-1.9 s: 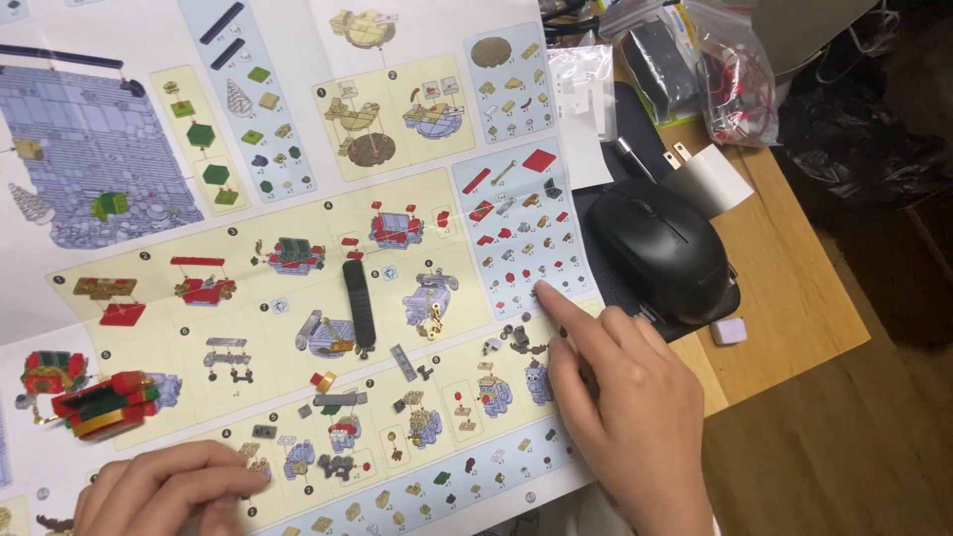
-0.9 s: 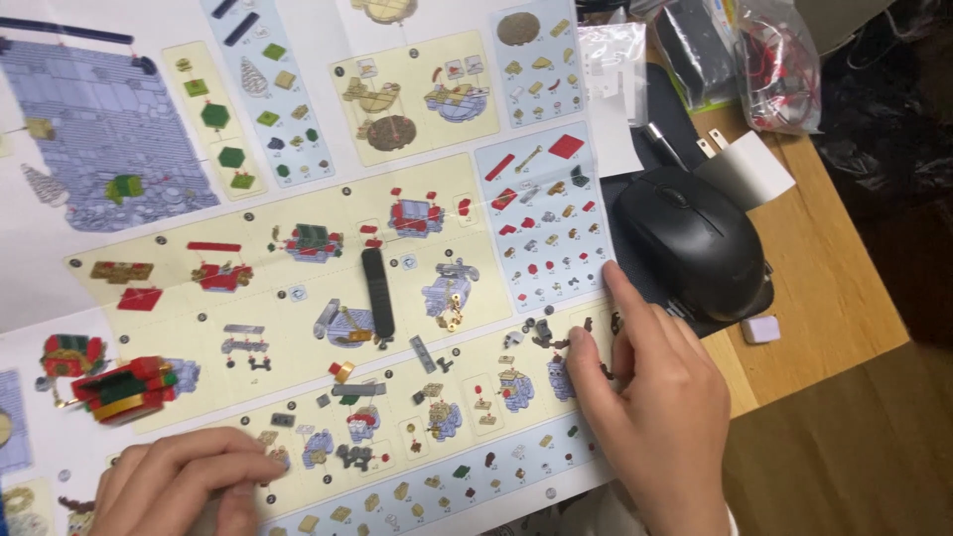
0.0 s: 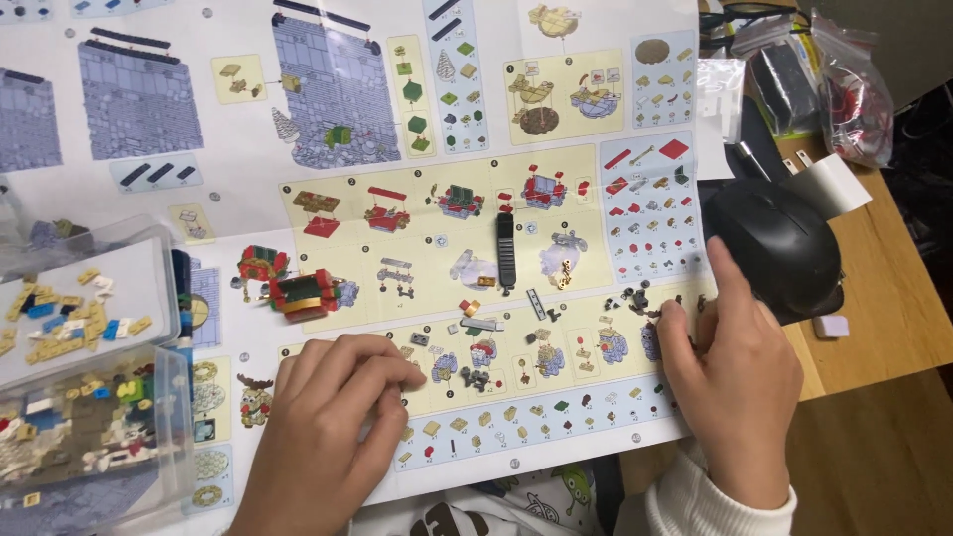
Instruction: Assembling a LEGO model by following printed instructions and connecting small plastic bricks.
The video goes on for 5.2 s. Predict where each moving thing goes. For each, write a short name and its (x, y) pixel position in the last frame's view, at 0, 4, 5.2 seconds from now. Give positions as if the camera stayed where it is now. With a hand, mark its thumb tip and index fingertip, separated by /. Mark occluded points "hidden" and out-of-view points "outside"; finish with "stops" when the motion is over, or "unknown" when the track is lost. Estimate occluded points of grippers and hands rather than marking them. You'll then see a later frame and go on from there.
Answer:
left hand: (390, 393)/(416, 386) outside outside
right hand: (675, 309)/(716, 246) outside outside

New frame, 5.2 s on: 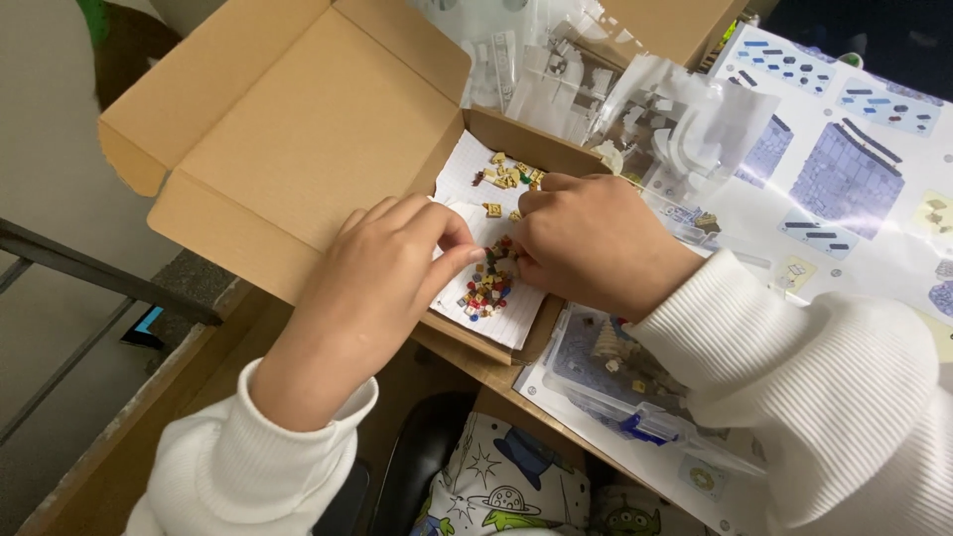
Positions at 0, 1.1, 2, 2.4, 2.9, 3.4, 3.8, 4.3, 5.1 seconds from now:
left hand: (478, 257)/(455, 254) (488, 261)/(503, 248) outside outside outside outside outside outside outside
right hand: (522, 247)/(563, 258) (548, 281)/(536, 276) outside outside outside outside outside outside outside

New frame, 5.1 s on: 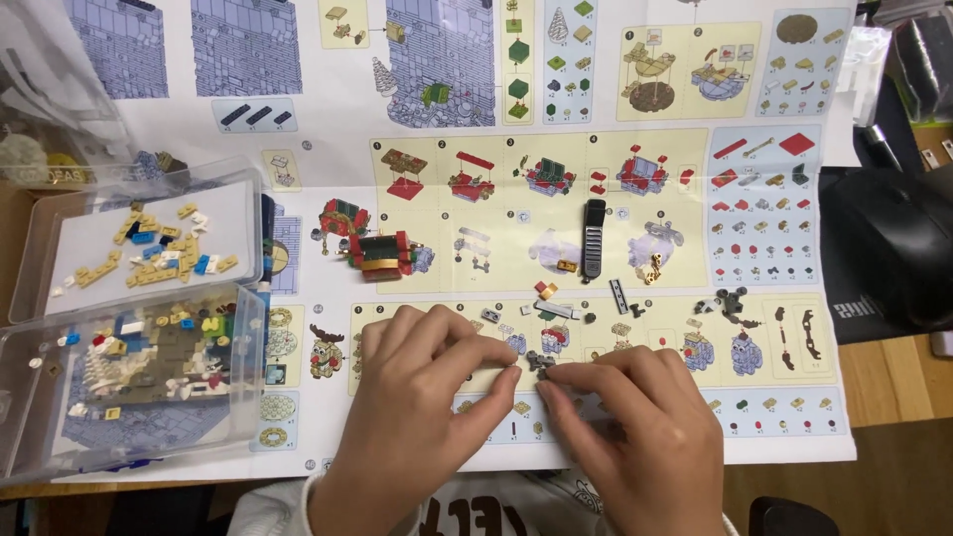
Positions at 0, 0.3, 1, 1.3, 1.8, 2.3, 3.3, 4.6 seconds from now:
tiny dark gray LEGO piece: (515, 362) (505, 356) (442, 357) (485, 354) hidden hidden hidden hidden
narrow gray LEGO plate assembly: hidden hidden hidden hidden (543, 351) (538, 356) (534, 368) (538, 375)
left hand: (514, 371)/(512, 365) (492, 365)/(502, 354) (433, 367)/(443, 351) (475, 358)/(482, 348) (478, 365)/(482, 341) (512, 380)/(507, 350) (523, 367)/(522, 361) (532, 380)/(523, 367)
right hand: (549, 380)/(557, 373) (566, 362)/(569, 351) (569, 359)/(567, 348) (513, 370)/(510, 349) (553, 373)/(554, 330) (551, 368)/(548, 334) (543, 385)/(546, 364) (550, 389)/(546, 362)

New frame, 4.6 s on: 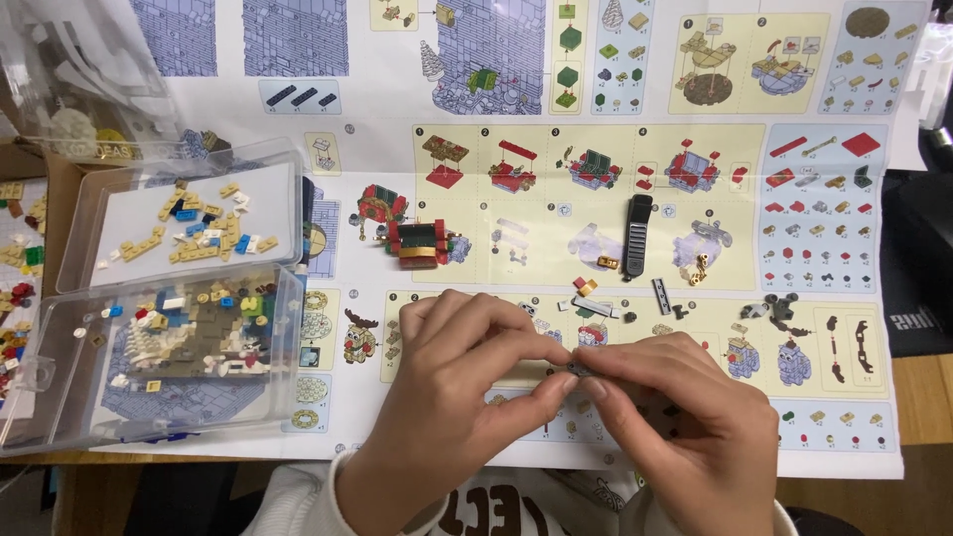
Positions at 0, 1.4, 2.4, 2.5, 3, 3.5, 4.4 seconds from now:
narrow gray LEGO plate assembly: (578, 369) (589, 379) (579, 374) (578, 377) (576, 388) stops
left hand: (571, 374)/(563, 360) (576, 385)/(568, 369) (575, 386)/(565, 370) (574, 387)/(563, 371) (570, 395)/(563, 379) (569, 398)/(563, 382) (561, 394)/(555, 382)
right hand: (590, 384)/(586, 356) (594, 394)/(600, 367) (591, 399)/(608, 375) (590, 398)/(607, 376) (596, 405)/(601, 394) (592, 410)/(601, 398) (576, 416)/(585, 380)

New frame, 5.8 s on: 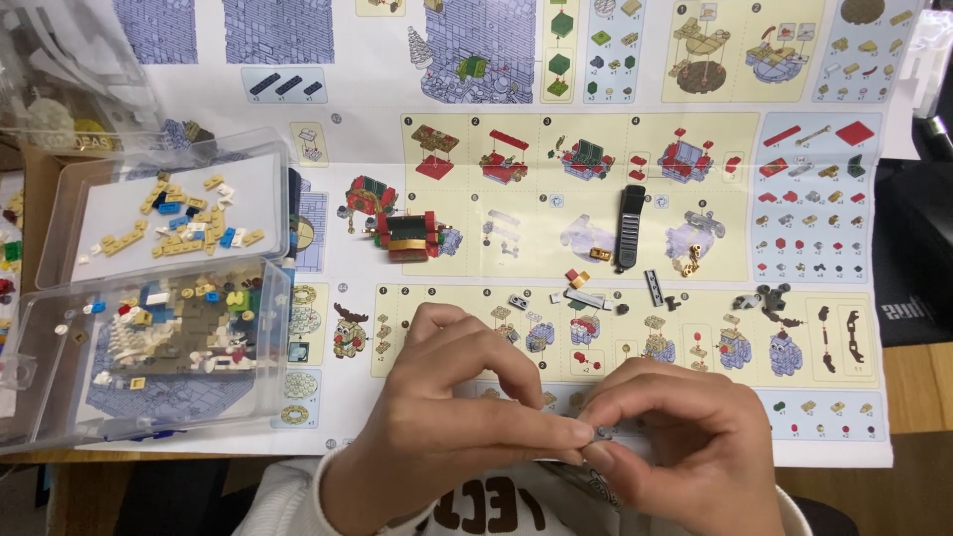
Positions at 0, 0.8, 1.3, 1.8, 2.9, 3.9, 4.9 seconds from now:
narrow gray LEGO plate assembly: (600, 435) (609, 340) (595, 351) (591, 353) (593, 357) (580, 352) (577, 358)
tiny gray LEGO clip piece: hidden hidden hidden (534, 348) hidden (555, 349) (561, 357)
left hand: (573, 433)/(581, 431) (529, 361)/(538, 331) (527, 363)/(533, 337) (535, 353)/(532, 343) (504, 352)/(506, 324) (547, 353)/(546, 343) (553, 361)/(549, 354)
right hand: (585, 443)/(586, 428) (598, 349)/(602, 341) (586, 360)/(585, 348) (583, 362)/(579, 349) (584, 364)/(589, 352) (573, 362)/(572, 343) (573, 370)/(575, 351)

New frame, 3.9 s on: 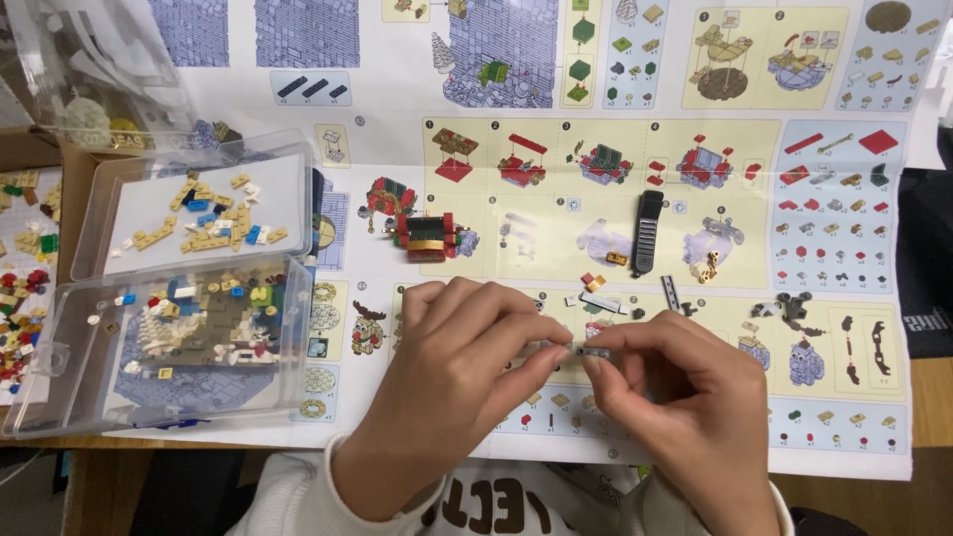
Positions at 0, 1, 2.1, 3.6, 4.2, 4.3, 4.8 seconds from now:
narrow gray LEGO plate assembly: (594, 351) (592, 357) (605, 368) (861, 364) (836, 365) (806, 377) (536, 391)
tiny gray LEGO clip piece: (570, 347) (575, 355) (591, 368) hidden hidden hidden hidden
small dark gray LEGO connector: hidden hidden hidden (774, 313) (776, 339) (741, 357) (499, 346)
left hand: (562, 350)/(561, 341) (568, 359)/(565, 352) (575, 377)/(580, 363) (742, 356)/(749, 322) (753, 348)/(770, 331) (715, 365)/(735, 352) (501, 364)/(507, 335)
right hand: (588, 361)/(587, 342) (587, 369)/(590, 350) (595, 376)/(596, 365) (847, 366)/(866, 358) (812, 368)/(829, 354) (778, 375)/(794, 361) (523, 398)/(528, 380)

